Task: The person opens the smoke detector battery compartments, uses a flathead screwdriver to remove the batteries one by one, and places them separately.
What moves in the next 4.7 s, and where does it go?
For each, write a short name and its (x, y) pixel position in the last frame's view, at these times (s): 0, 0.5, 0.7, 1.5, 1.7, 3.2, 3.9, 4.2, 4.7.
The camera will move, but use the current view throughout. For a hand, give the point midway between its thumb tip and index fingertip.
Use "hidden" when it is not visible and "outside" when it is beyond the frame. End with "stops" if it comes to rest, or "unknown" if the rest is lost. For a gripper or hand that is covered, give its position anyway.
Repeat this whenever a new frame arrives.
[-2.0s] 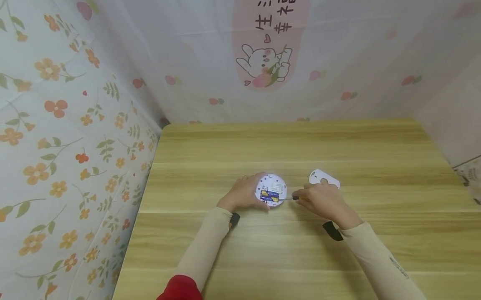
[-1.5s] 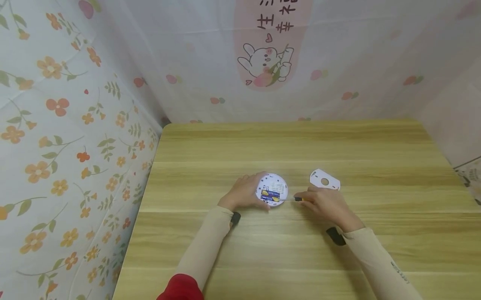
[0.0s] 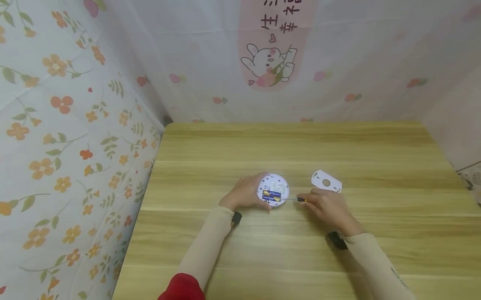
yellow-handled screwdriver: (301, 199) (297, 197) (292, 196) (300, 198) (300, 199) (299, 190) (289, 191) stops
left hand: (273, 190) (273, 191) (273, 191) (273, 191) (272, 190) (272, 190) (270, 191) (268, 191) (262, 190)
right hand: (303, 202) (303, 200) (301, 197) (301, 200) (301, 201) (296, 192) (285, 192) stops

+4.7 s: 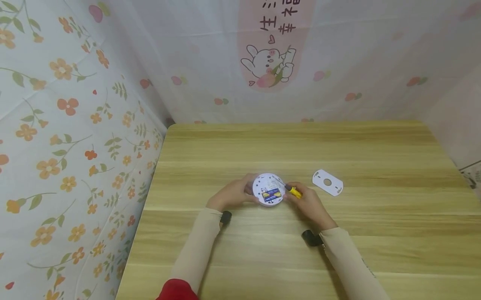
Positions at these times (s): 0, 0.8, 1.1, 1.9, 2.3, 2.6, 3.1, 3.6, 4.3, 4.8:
yellow-handled screwdriver: (290, 188) (286, 191) (287, 188) (295, 193) (296, 201) (294, 198) (288, 193) (286, 193) (292, 198) (292, 199)
right hand: (288, 191) (284, 192) (285, 190) (293, 195) (295, 203) (294, 199) (296, 198) (294, 195) (293, 202) (293, 201)

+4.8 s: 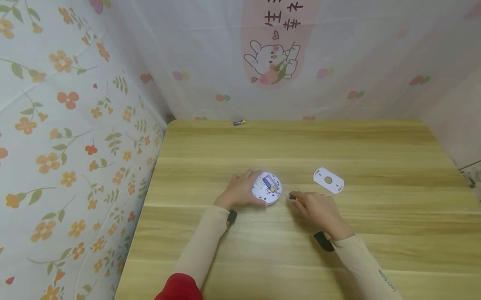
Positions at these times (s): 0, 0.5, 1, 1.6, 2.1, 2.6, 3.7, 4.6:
yellow-handled screwdriver: (293, 197) (294, 198) (293, 200) (301, 193) (312, 189) (309, 187) (315, 197) (315, 197)
right hand: (294, 199) (295, 200) (294, 203) (301, 195) (314, 192) (310, 184) (275, 188) (273, 189)

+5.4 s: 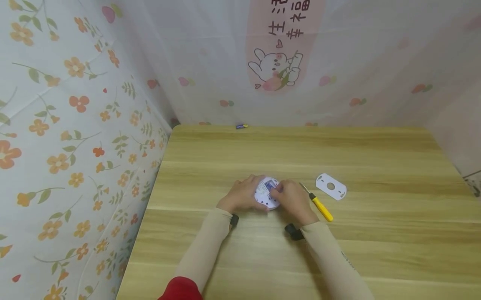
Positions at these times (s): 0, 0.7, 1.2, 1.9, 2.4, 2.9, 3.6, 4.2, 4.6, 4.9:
blue and yellow battery: (274, 187) (288, 175) (299, 174) (300, 174) (307, 170) stops
left hand: (271, 194) (270, 194) (270, 193) (270, 192) (266, 184) (242, 168) (231, 171) (235, 178) stops
right hand: (278, 193) (295, 181) (305, 179) (307, 180) (310, 169) (323, 164) (325, 174) (339, 183) (339, 187) (341, 181)

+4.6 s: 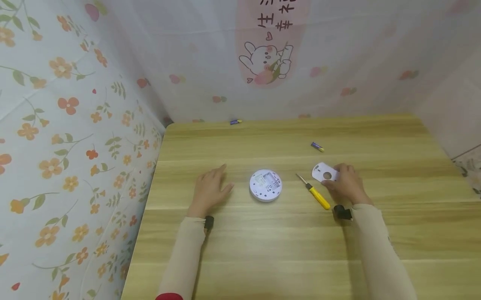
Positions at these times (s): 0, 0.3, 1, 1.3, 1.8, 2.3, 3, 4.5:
white cover plate with center hole: (326, 175) (328, 175) (309, 167) (299, 170) (278, 180) (273, 181) (277, 184) (267, 181)
left hand: (232, 175) (231, 175) (257, 182) (263, 184) (261, 185) (261, 185) (261, 183) (258, 180)
right hand: (334, 176) (336, 170) (312, 164) (300, 169) (282, 179) (279, 183) (276, 182) (274, 175)

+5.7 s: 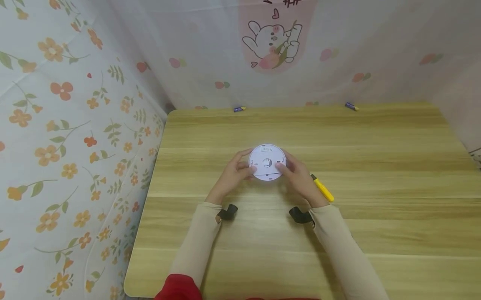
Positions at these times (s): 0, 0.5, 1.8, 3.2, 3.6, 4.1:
left hand: (257, 159) (255, 159) (255, 157) (255, 152) stops

